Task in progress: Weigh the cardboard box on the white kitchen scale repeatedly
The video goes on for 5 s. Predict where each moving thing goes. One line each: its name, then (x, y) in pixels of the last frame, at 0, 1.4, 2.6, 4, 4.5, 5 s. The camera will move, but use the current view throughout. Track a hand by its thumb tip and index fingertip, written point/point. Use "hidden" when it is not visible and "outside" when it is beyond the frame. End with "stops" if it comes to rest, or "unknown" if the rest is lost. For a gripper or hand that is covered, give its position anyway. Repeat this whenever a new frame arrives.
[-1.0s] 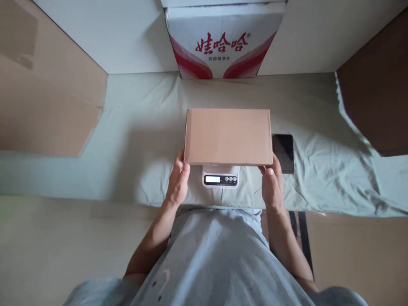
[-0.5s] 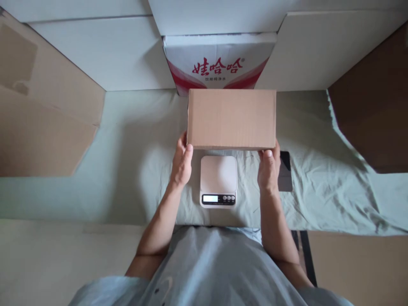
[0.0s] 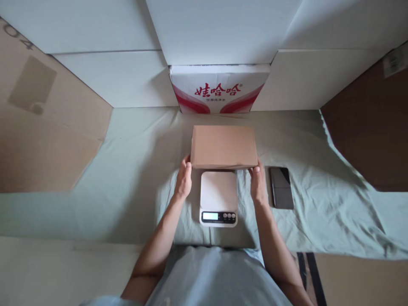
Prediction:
small brown cardboard box: (224, 147) (224, 143) (223, 184) (222, 142) (220, 147) (220, 147)
left hand: (188, 163)/(189, 154) (193, 166)/(195, 153) (187, 211)/(176, 189) (194, 164)/(184, 146) (190, 190)/(190, 175) unknown
right hand: (256, 168)/(254, 156) (246, 171)/(247, 158) (256, 223)/(262, 193) unknown

